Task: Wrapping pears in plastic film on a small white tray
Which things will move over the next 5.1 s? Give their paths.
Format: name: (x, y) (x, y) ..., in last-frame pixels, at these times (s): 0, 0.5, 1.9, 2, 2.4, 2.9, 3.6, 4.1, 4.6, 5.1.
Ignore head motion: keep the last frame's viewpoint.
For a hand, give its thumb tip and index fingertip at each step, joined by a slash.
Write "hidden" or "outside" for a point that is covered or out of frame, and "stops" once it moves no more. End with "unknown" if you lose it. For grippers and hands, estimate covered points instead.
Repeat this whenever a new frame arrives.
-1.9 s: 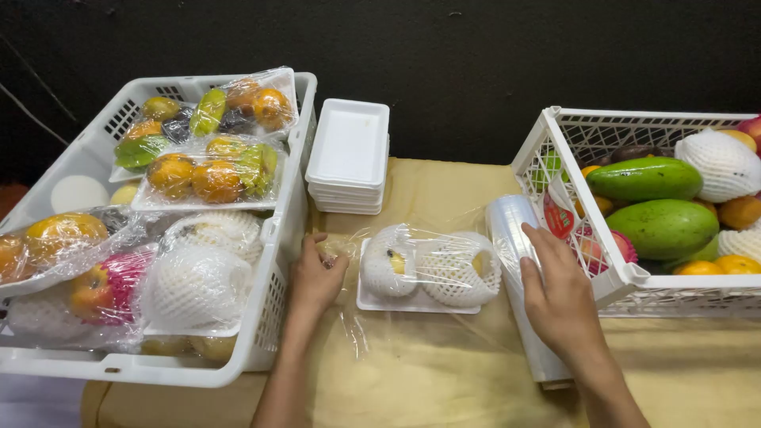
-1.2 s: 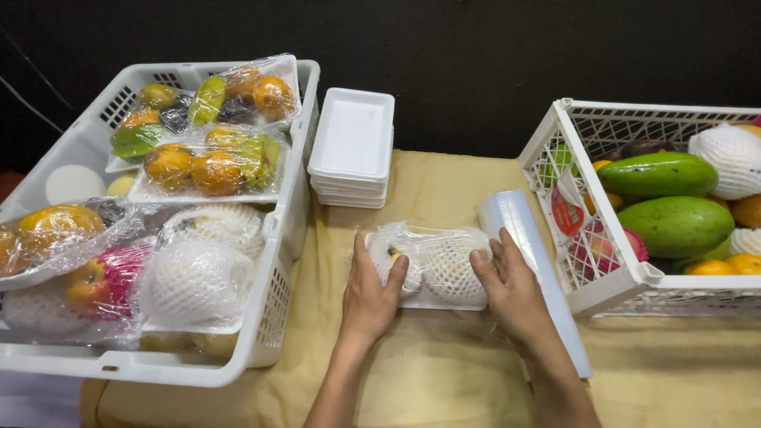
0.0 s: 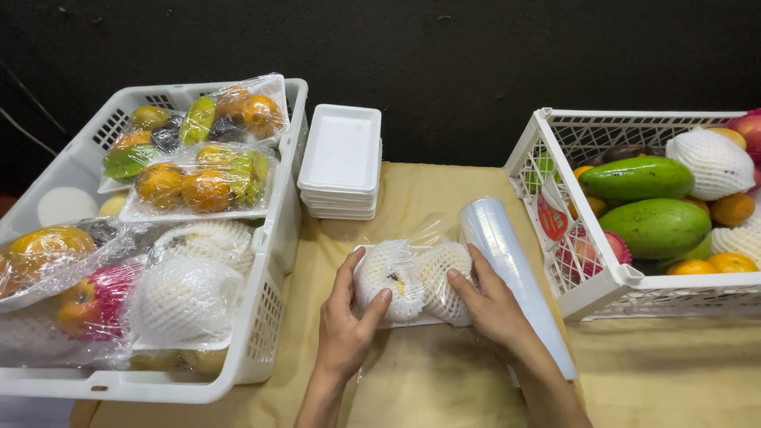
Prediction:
white tray of two foam-netted pears: (414, 283) (412, 282) (414, 272) (415, 271) (431, 265) (443, 268) (455, 264) (462, 247) (471, 248) (469, 257)
roll of plastic film: (517, 288) (517, 288) (514, 298) (512, 299) (489, 315) (479, 335) (435, 345) (429, 347) (388, 328) (389, 330)
left hand: (386, 294)/(362, 251) (362, 274)/(356, 247) (349, 274)/(372, 249) (348, 271)/(374, 246) (356, 265)/(392, 234) (364, 268)/(402, 244) (374, 265)/(411, 240) (356, 255)/(405, 223) (380, 258)/(422, 236) (396, 268)/(416, 245)
right hand: (454, 272)/(472, 246) (456, 269)/(470, 246) (503, 271)/(501, 245) (508, 273)/(496, 252) (486, 275)/(482, 252) (470, 284)/(467, 261) (458, 308)/(456, 288) (452, 334)/(450, 318) (433, 321)/(440, 269) (556, 224)/(508, 188)

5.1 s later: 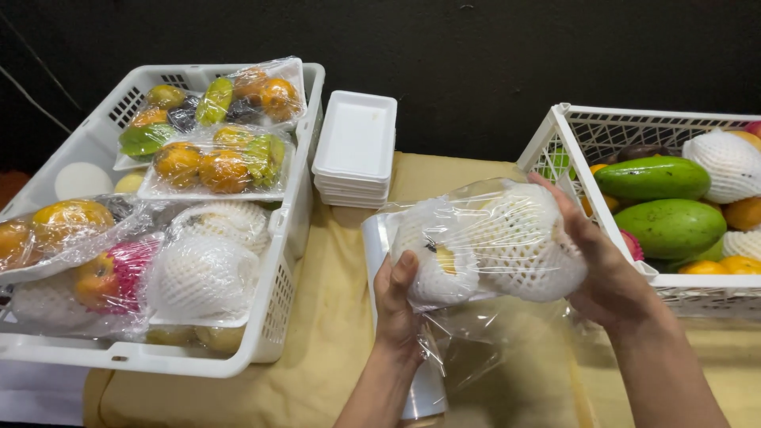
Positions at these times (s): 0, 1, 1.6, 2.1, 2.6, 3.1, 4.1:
white tray of two foam-netted pears: (485, 245) (493, 249) (484, 242) (508, 222) (547, 246) (478, 260) (411, 271)
roll of plastic film: (400, 315) (424, 326) (452, 323) (431, 316) (382, 286) (384, 253) (369, 256)
left hand: (410, 254)/(429, 233) (378, 239)/(382, 254) (384, 243)/(398, 243) (434, 288)/(390, 252) (367, 251)/(367, 236) (361, 195)/(377, 189) (358, 214)/(337, 194)
right hand: (579, 213)/(526, 178) (575, 224)/(531, 206) (568, 212)/(513, 197) (596, 187)/(541, 167) (616, 224)/(571, 204) (503, 241)/(506, 210) (416, 242)/(433, 212)

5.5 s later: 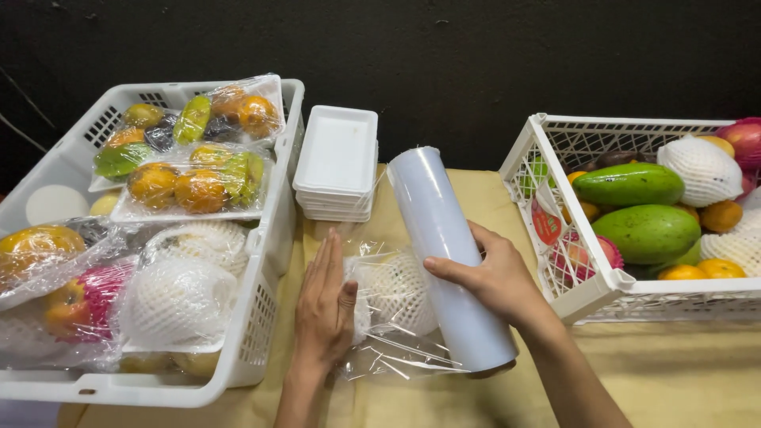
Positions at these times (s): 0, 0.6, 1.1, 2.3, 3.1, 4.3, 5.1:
roll of plastic film: (451, 259) (459, 263) (483, 261) (507, 270) (516, 268) stops
left hand: (351, 281)/(337, 234) (424, 282)/(404, 222) (438, 303)/(417, 241) (457, 304)/(446, 246) (412, 283)/(388, 229) (313, 315)/(313, 288) (465, 292)/(457, 241)
right hand: (430, 262)/(439, 234) (433, 250)/(458, 223) (445, 256)/(482, 202) (490, 242)/(487, 217) (503, 245)/(492, 216) (501, 246)/(492, 218) (504, 251)/(496, 224)

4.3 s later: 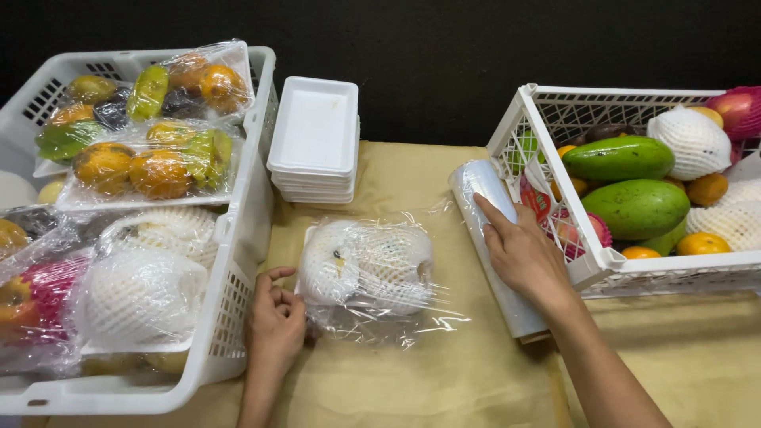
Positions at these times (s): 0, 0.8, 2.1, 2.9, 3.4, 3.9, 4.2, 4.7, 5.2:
left hand: (294, 302)/(293, 274) (453, 276)/(443, 222) (473, 292)/(474, 233) (477, 289)/(470, 229) (481, 288)/(485, 268) (479, 291)/(473, 265) (472, 290)/(473, 279) (486, 312)/(476, 291) (496, 327)/(485, 308)
right hand: (489, 226)/(480, 196) (493, 231)/(484, 203) (492, 263)/(485, 263) (478, 270)/(490, 278) (499, 273)/(489, 275) (495, 265)/(485, 260) (489, 264)/(485, 261) (485, 268)/(482, 262) (483, 267)/(481, 264)

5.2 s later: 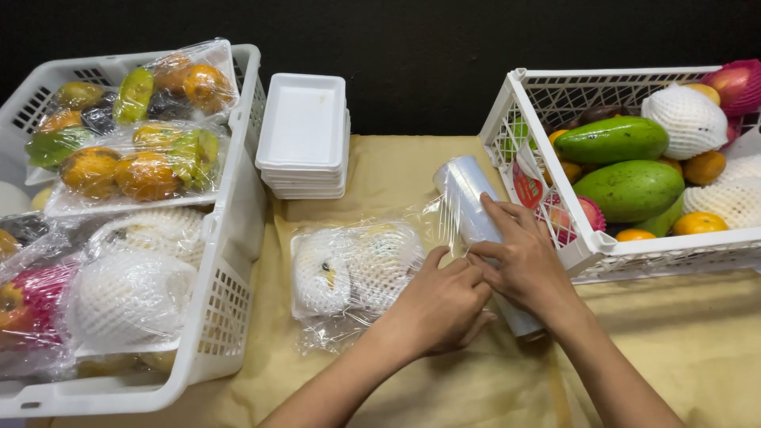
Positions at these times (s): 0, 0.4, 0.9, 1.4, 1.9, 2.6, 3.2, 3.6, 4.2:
left hand: (490, 316)/(478, 298) (480, 319)/(478, 308) (474, 348)/(501, 331) (448, 255)/(451, 235) (415, 235)/(421, 227) (405, 219)/(415, 203) (394, 201)/(400, 190) (422, 194)/(425, 184) (410, 192)/(410, 182)
right hand: (477, 258)/(475, 254) (475, 258)/(475, 258) (474, 258)/(476, 256) (472, 254)/(476, 233) (475, 239)/(485, 245) (463, 227)/(472, 225) (448, 210)/(443, 190) (448, 220)/(445, 165) (441, 193)/(439, 171)

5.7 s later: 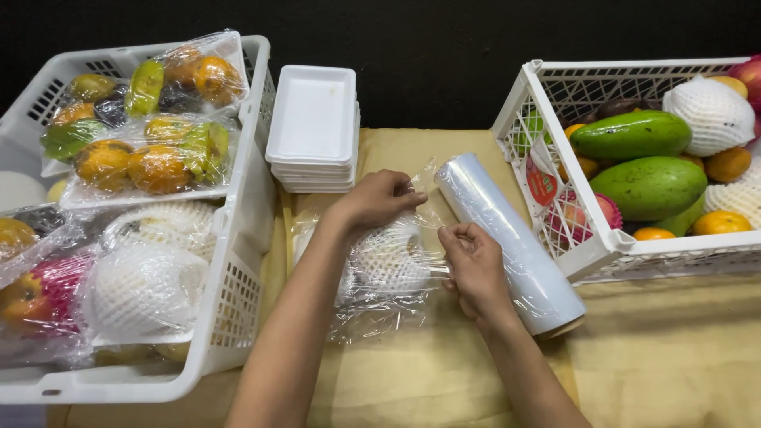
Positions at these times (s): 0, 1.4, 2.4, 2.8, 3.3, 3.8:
white tray of two foam-netted pears: (366, 262) (370, 260) (398, 247) (397, 249) (397, 251) (392, 253)
left hand: (423, 199)/(412, 206) (413, 175)/(410, 186) (401, 174)/(387, 192) (382, 167)/(382, 181) (378, 175)/(379, 181) (354, 176)/(361, 151)
right hand: (443, 228)/(443, 235) (443, 246)/(450, 278) (446, 182)/(449, 219) (441, 183)/(450, 216) (435, 206)/(442, 194) (464, 182)/(469, 164)

